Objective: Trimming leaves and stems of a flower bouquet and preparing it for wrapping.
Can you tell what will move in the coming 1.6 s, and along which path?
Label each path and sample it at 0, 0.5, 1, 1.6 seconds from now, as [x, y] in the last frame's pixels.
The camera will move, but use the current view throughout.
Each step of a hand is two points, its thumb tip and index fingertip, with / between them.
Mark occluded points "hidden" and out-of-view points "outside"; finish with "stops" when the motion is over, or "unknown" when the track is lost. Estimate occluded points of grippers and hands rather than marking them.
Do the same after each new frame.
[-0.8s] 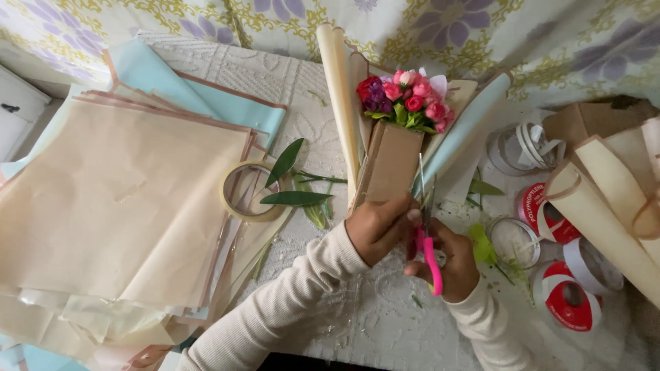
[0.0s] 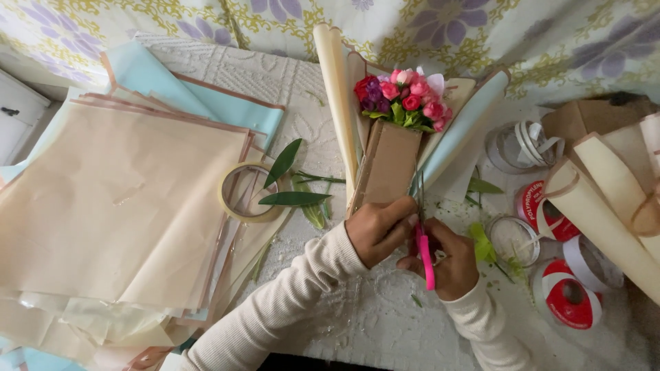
right hand: [393, 260]/[409, 236] [415, 261]/[420, 230] [392, 255]/[411, 224] [399, 253]/[418, 230]

